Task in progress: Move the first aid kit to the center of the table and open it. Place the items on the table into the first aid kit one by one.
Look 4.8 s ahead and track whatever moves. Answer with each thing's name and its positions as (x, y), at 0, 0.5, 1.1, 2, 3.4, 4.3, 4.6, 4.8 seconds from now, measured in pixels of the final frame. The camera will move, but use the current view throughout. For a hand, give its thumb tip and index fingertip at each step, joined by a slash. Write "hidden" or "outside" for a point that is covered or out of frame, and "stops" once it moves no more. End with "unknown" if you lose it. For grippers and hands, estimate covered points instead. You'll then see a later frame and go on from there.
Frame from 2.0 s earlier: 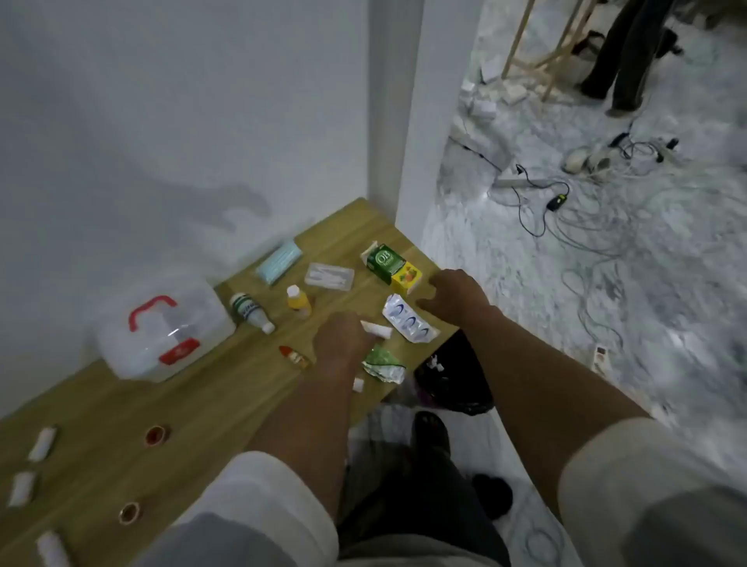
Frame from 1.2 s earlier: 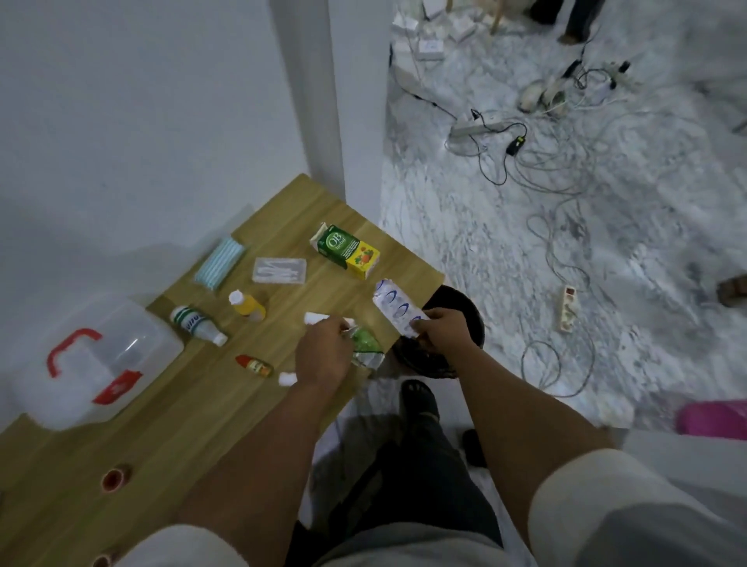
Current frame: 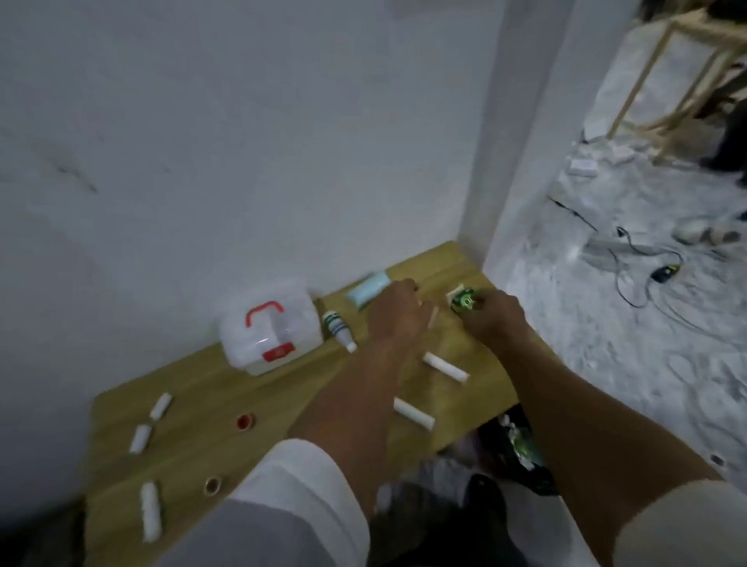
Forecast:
white first aid kit with red handle: (271, 330) (277, 325) (295, 357) (299, 376) stops
green and yellow medicine box: (465, 300) (465, 300) (465, 300) (465, 300) (465, 300) (462, 312) (410, 306) (362, 352)
left hand: (428, 299)/(418, 290) (230, 339)/(202, 339) (254, 408)/(241, 411) (311, 463)/(252, 425) (307, 451)/(246, 423) (307, 447)/(246, 421) (308, 449)/(258, 421) (309, 458)/(255, 421)
right hand: (459, 312)/(471, 308) (271, 316)/(302, 292) (301, 395)/(330, 355) (320, 452)/(308, 406) (315, 337)/(327, 325) (467, 325)/(475, 314) (413, 328)/(422, 300) (368, 373)/(364, 338)

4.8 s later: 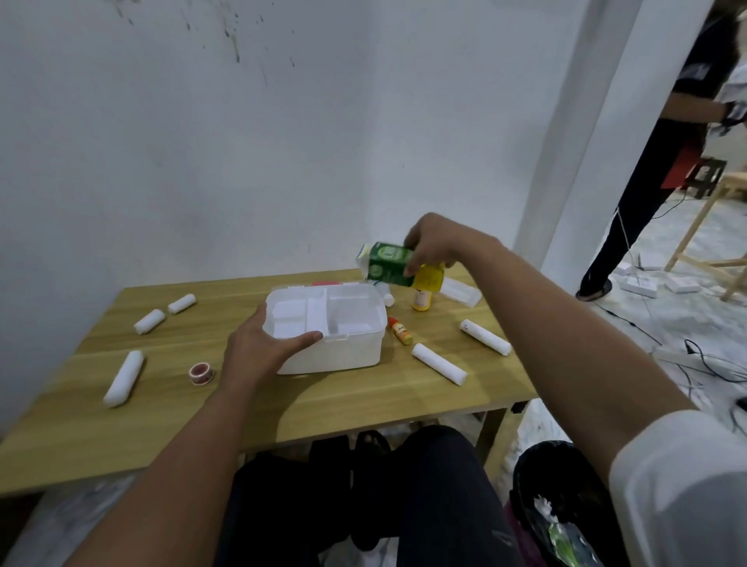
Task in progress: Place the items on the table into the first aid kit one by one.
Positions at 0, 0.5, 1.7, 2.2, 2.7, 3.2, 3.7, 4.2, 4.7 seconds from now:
green and yellow medicine box: (403, 267) (352, 309) (338, 323) stops
clear plastic case: (460, 291) (460, 291) (460, 291) (458, 281) (380, 262) (341, 297) (334, 303) stops
right hand: (407, 275)/(409, 250) (358, 312)/(352, 285) (467, 257)/(461, 252) (474, 300)/(481, 291) (401, 277)/(401, 250) (359, 308)/(354, 285) (343, 321)/(337, 298) (329, 324)/(326, 304) (328, 323)/(330, 301)

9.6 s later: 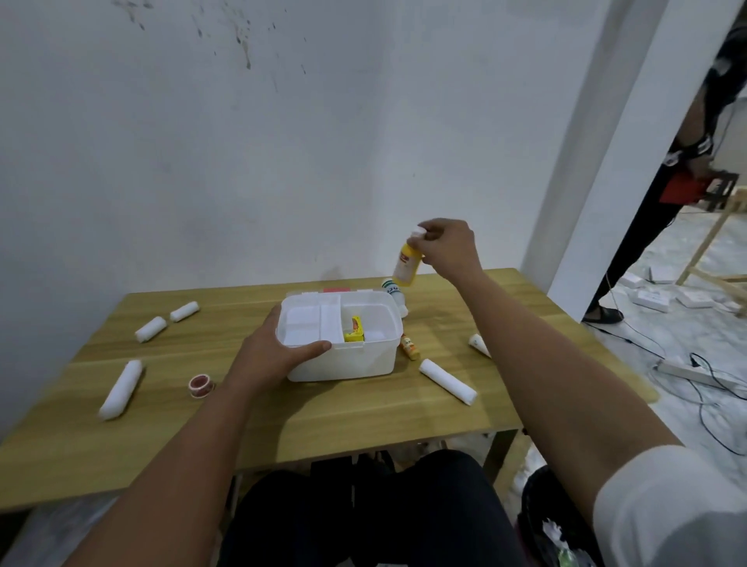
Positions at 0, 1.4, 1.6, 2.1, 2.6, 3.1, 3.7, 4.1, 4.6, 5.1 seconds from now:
yellow bottle with white cap: (409, 258) (370, 312) stops
white bottle with green label: (394, 296) (394, 290) (407, 276) (379, 290) (381, 324) stops
small orange bottle with red cap: (410, 347) (410, 347) (410, 347) (410, 347) (410, 347) (412, 348) (373, 274) (361, 328) (366, 332) (366, 332)
right hand: (414, 242)/(414, 234) (408, 303)/(413, 302) (417, 269)/(422, 259) (382, 266)/(386, 253) (368, 315)/(372, 294) (403, 343)/(411, 342) (372, 274)/(373, 262) (363, 331)/(361, 320) (361, 298)/(357, 296) (429, 388)/(454, 375)

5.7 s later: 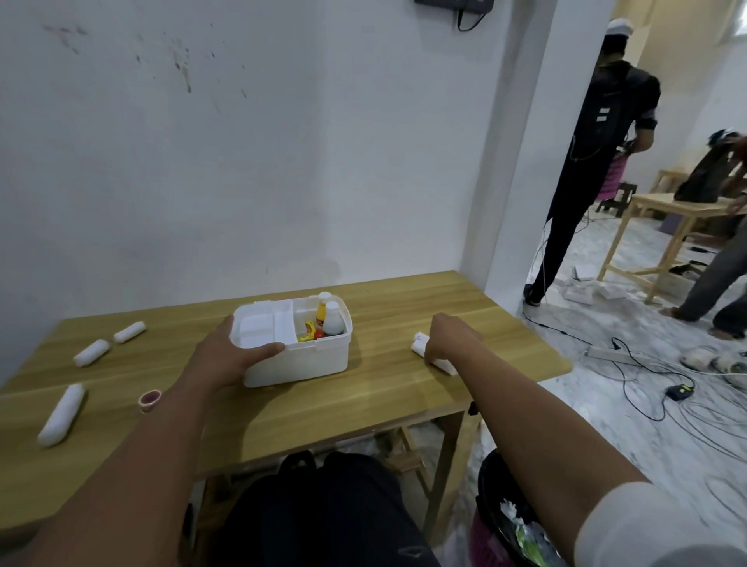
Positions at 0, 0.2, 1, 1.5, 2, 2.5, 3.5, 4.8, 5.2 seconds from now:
long white gauze roll: (434, 357) (427, 359) (332, 306) (326, 322) (318, 325) (312, 327) stops
long white gauze roll: (438, 351) (429, 353) (344, 299) (341, 319) (334, 322) (329, 325) stops
red tape roll: hidden hidden hidden hidden hidden (209, 356) (217, 351) (264, 335) (241, 332)
left hand: (283, 345)/(249, 318) (283, 346)/(248, 317) (282, 344)/(250, 315) (283, 344)/(251, 315) (283, 343)/(252, 312) (164, 394)/(151, 395) (218, 356)/(207, 368) (264, 334)/(242, 333) (230, 309)/(229, 316)
right hand: (423, 352)/(437, 345) (419, 349)/(429, 346) (327, 307)/(343, 293) (315, 323)/(339, 297) (305, 318)/(338, 289) (312, 346)/(331, 304) (316, 340)/(331, 297) (317, 343)/(329, 304) (314, 330)/(337, 298)

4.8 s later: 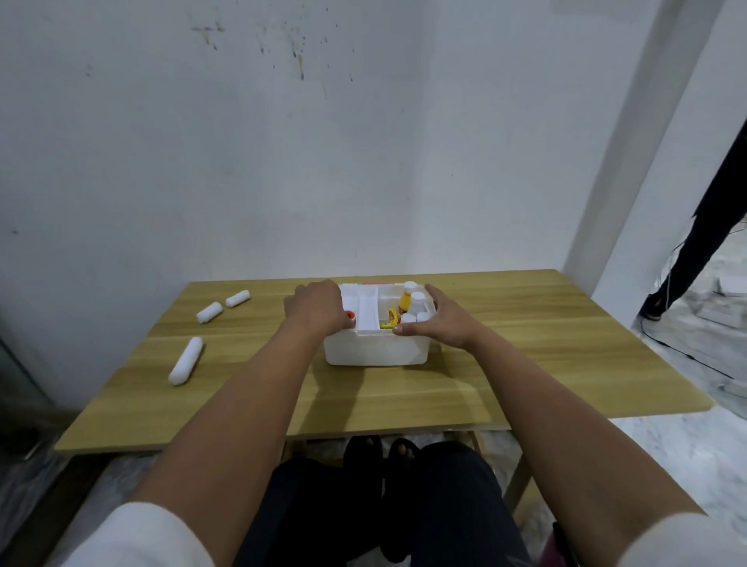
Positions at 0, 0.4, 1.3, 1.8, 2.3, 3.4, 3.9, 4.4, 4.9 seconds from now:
white first aid kit with red handle: (377, 324) (377, 324) (356, 315) (347, 308) (347, 308) (356, 319) stops
red tape roll: (349, 317) (329, 313) stops
short white bandage roll: (209, 312) (209, 312) (233, 304) hidden hidden hidden (327, 297) stops
short white bandage roll: (237, 298) (237, 298) (237, 298) (237, 298) (258, 287) (325, 296) (333, 289) stops
left hand: (349, 316)/(330, 313) (322, 288)/(319, 295) (224, 310)/(230, 302) (249, 287)/(231, 283) (254, 292)/(253, 289) (320, 297)/(321, 290) (326, 279)/(323, 270) (314, 290)/(309, 287) (313, 301)/(315, 294)
right hand: (399, 332)/(414, 294) (398, 318)/(423, 288) (377, 323)/(401, 276) (364, 313)/(387, 271) (365, 313)/(387, 270) (374, 326)/(396, 283) stops

